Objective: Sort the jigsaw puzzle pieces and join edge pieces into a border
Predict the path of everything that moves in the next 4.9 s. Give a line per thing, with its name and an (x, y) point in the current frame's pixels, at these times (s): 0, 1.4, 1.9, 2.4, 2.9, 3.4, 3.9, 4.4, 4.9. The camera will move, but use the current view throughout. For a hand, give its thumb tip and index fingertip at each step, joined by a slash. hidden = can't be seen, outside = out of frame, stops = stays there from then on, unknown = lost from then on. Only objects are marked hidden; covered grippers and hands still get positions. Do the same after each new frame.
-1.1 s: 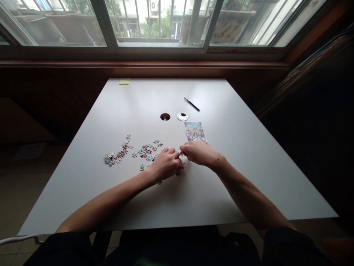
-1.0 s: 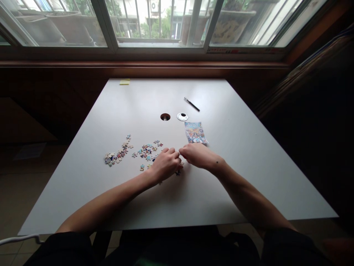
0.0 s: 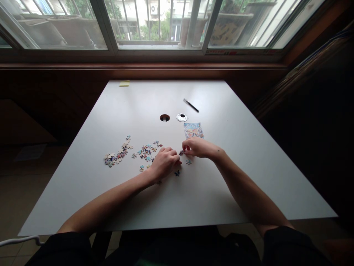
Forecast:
left hand: (181, 162)/(176, 163) (142, 153)/(142, 153) (115, 145)/(115, 145) (114, 155)/(112, 154) (112, 153)/(110, 152) (109, 148)/(108, 147) (137, 145)/(140, 145) (135, 141)/(138, 141) (135, 142)/(137, 142)
right hand: (187, 152)/(186, 152) (195, 147)/(194, 147) stops

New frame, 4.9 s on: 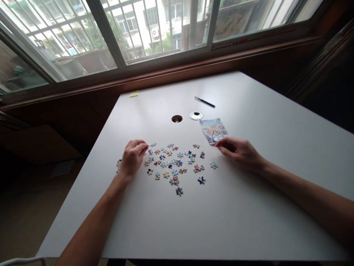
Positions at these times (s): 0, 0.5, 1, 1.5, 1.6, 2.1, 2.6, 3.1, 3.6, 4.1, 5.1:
left hand: (146, 148)/(149, 148) (142, 151)/(143, 152) (136, 147)/(136, 148) (135, 147)/(137, 147) (138, 148)/(138, 146) (139, 148)/(138, 147) (138, 150)/(138, 150) (141, 154)/(139, 153) (141, 160)/(140, 156) stops

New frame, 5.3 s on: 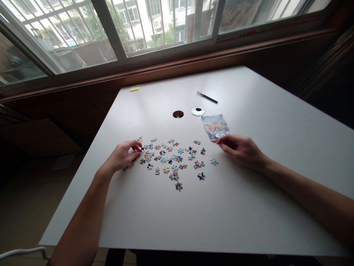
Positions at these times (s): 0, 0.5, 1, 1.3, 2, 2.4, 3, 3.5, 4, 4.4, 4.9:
left hand: (141, 153)/(142, 148) (138, 151)/(140, 151) (136, 151)/(137, 151) (133, 154)/(132, 154) (138, 167)/(137, 168) (135, 164)/(135, 165) (143, 176)/(141, 173) (146, 173)/(144, 172) (145, 167)/(145, 165) (143, 169)/(139, 171) (123, 158)/(122, 156)

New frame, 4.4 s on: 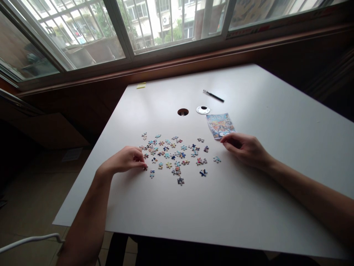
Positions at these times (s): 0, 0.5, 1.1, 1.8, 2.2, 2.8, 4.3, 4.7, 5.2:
left hand: (146, 163)/(142, 165) (128, 152)/(126, 150) (136, 141)/(137, 139) (148, 136)/(147, 139) (133, 138)/(131, 139) (139, 154)/(138, 152) (134, 149)/(133, 149) (132, 149)/(132, 147) (131, 151)/(133, 148)

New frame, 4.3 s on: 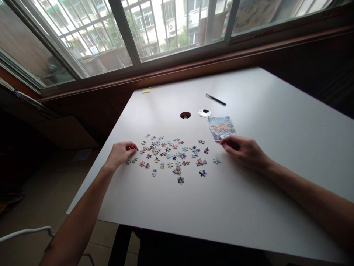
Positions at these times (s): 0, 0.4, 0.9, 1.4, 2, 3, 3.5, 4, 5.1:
dark blue puzzle piece: (203, 173) (203, 173) (203, 173) (203, 173) (203, 173) (203, 172) (181, 180) (181, 180) (191, 170)
red-orange puzzle piece: (200, 162) (200, 162) (200, 162) (200, 162) (200, 162) (200, 161) hidden hidden (184, 163)
blue-gray edge piece: (154, 173) (154, 173) (154, 173) (154, 173) (154, 173) (161, 174) hidden hidden hidden
left hand: (139, 150)/(138, 150) (137, 149)/(137, 148) (136, 151)/(138, 148) (140, 154)/(140, 152) (143, 164)/(136, 146) (167, 165)/(160, 143) (147, 149)/(144, 138) (167, 153)/(160, 135) (167, 154)/(165, 136)
right hand: (224, 146)/(223, 146) (224, 146)/(223, 146) (223, 146)/(222, 146) (224, 146)/(223, 146) (224, 146)/(222, 146) (206, 177)/(199, 151) (180, 176)/(178, 149) (182, 160)/(185, 139) (199, 175)/(194, 174)

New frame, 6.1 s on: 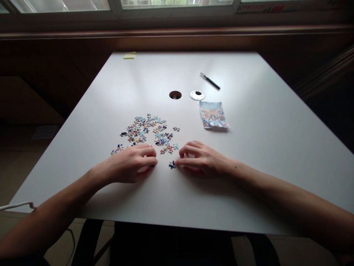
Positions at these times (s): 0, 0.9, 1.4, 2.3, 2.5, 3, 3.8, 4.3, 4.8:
light blue puzzle piece: hidden (175, 158) (171, 163) (194, 133) stops
dark blue puzzle piece: (173, 165) (155, 162) (160, 164) (153, 174) stops
gray patterned puzzle piece: (152, 167) hidden hidden (145, 176) (145, 176) (145, 176) hidden hidden hidden
red-orange puzzle piece: (169, 149) (169, 149) (169, 149) (167, 151) (167, 153) (160, 174) (160, 178) stops
left hand: (151, 166)/(156, 169) (149, 167)/(154, 170) (153, 170)/(159, 172) (149, 159)/(160, 152) (151, 165)/(161, 160) (147, 165)/(150, 167) (155, 193)/(156, 193) (149, 166)/(157, 169) (147, 165)/(148, 168)
right hand: (185, 167)/(176, 165) (188, 166)/(180, 166) (187, 171)/(176, 167) (183, 171)/(171, 159) (184, 172)/(173, 165) (184, 198)/(172, 191) (186, 195)/(179, 190) (189, 178)/(181, 175) (194, 144)/(195, 145)

